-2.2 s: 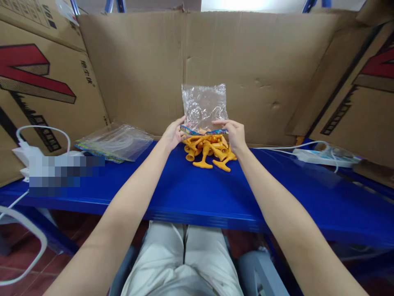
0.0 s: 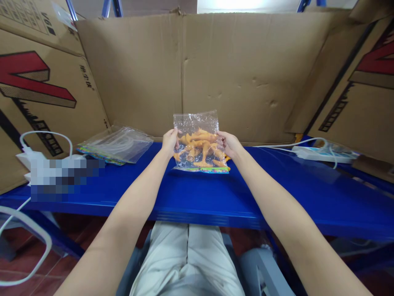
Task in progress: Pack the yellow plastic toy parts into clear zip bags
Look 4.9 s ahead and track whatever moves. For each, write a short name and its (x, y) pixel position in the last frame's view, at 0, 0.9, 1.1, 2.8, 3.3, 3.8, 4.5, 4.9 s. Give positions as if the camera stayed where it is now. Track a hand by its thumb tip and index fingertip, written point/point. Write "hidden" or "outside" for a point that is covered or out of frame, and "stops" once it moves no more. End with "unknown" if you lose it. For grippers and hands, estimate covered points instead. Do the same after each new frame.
clear zip bag: (198, 143) (216, 130) (216, 126) hidden (117, 141) (107, 139) (114, 143) (117, 145)
yellow T-handle corkscrew: (203, 162) (203, 162) (203, 162) (203, 162) (203, 162) (203, 162) (202, 149) (195, 143)
left hand: (178, 126)/(181, 133) (194, 136)/(191, 141) (191, 131)/(191, 137) unknown
right hand: (213, 131)/(220, 135) (237, 118)/(235, 121) (240, 118)/(236, 122) (206, 149)/(204, 140) (205, 152)/(205, 141) (204, 150)/(207, 145) (207, 136)/(213, 128) (207, 130)/(212, 129)

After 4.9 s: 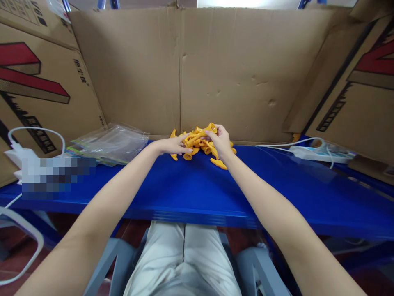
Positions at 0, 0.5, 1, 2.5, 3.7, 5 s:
yellow T-handle corkscrew: (192, 141) (188, 145) (186, 145) (181, 144) (182, 148) (178, 153)
yellow bell-shaped cap: (211, 128) (205, 131) (204, 129) (197, 144) (193, 144) (191, 145)
left hand: (192, 150)/(193, 135) (192, 149)/(193, 145) (193, 148)/(192, 144) (183, 146)/(185, 139) (186, 154)/(185, 151) (183, 150)/(182, 153)
right hand: (205, 128)/(210, 127) (200, 131)/(204, 129) (199, 132)/(202, 126) (197, 147)/(195, 143) (199, 143)/(193, 143) (193, 145)/(187, 142)

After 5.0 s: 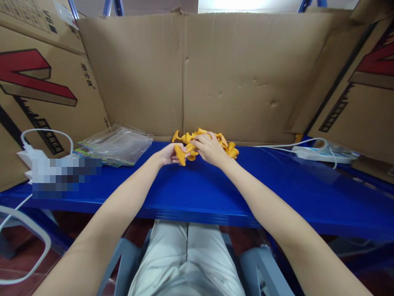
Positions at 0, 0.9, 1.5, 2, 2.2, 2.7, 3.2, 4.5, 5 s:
yellow T-handle corkscrew: (181, 154) (183, 153) (166, 136) (162, 139) (160, 144) (154, 143) (154, 142) hidden hidden
yellow bell-shaped cap: (194, 146) (215, 130) (245, 141) (241, 145) (240, 145) (239, 144) (239, 144) (236, 143) (232, 142)
left hand: (186, 151)/(185, 154) (184, 156)/(183, 158) (169, 143)/(172, 138) (162, 146)/(164, 142) (161, 150)/(164, 145) (153, 149)/(157, 143) (155, 145)/(157, 142) (160, 144)/(160, 144) (161, 146)/(163, 147)
right hand: (196, 146)/(190, 143) (215, 132)/(211, 130) (242, 139)/(244, 140) (238, 149)/(240, 148) (238, 149)/(239, 148) (237, 149)/(238, 148) (237, 150)/(238, 148) (234, 148)/(236, 143) unknown

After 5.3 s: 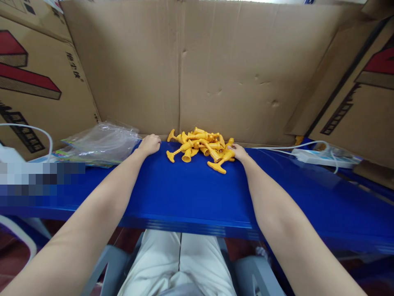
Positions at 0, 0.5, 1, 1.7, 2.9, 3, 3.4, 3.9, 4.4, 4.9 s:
yellow T-handle corkscrew: hidden hidden (219, 128) (170, 131) (175, 147) (178, 148) (178, 145) (180, 146) (179, 144) (180, 148)
yellow bell-shaped cap: hidden (228, 140) (210, 121) (190, 137) (190, 140) (192, 141) (193, 141) stops
left hand: (158, 143)/(161, 145) (187, 135)/(191, 136) (194, 148)/(195, 136) (171, 137)/(177, 122) (183, 148)/(183, 145) (186, 150)/(186, 148) (183, 147)/(180, 145) (189, 149)/(186, 153) (185, 146)/(183, 146) (189, 145)/(187, 151)

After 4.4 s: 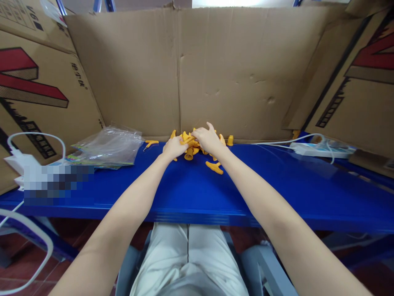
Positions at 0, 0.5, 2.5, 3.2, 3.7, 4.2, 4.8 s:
yellow T-handle corkscrew: (182, 143) (183, 147) (159, 138) (152, 140) (150, 139) (152, 142) (152, 142)
yellow bell-shaped cap: (196, 139) (197, 140) (237, 140) stops
left hand: (187, 145)/(185, 145) (191, 144)/(190, 149) (160, 146)/(163, 140) (154, 149)/(156, 143) (160, 143)/(163, 138) (179, 145)/(182, 138) (172, 135)/(176, 135)
right hand: (198, 137)/(193, 139) (197, 134)/(192, 137) (234, 147)/(234, 145) (235, 148)/(234, 148) (234, 147)/(232, 146) stops

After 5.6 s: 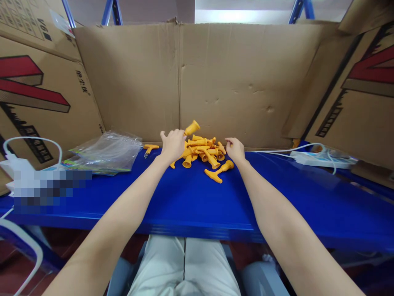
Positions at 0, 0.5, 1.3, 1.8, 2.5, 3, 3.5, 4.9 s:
yellow T-handle corkscrew: (177, 136) (176, 140) (179, 147) (180, 147) (178, 147) (178, 147) (166, 139) (152, 148)
yellow bell-shaped cap: (193, 127) (192, 143) (192, 145) (194, 146) (246, 151) (246, 150) stops
left hand: (183, 136)/(185, 136) (184, 146)/(187, 146) (185, 148)/(186, 150) (186, 148)/(186, 151) (182, 146)/(182, 148) (182, 146)/(182, 148) (169, 139)/(170, 139) (157, 155)/(158, 149)
right hand: (229, 142)/(224, 139) (192, 146)/(189, 143) (193, 148)/(190, 145) (198, 145)/(192, 144) (242, 153)/(245, 151) (243, 156)/(241, 155) (238, 155)/(239, 153) (237, 156)/(238, 156)

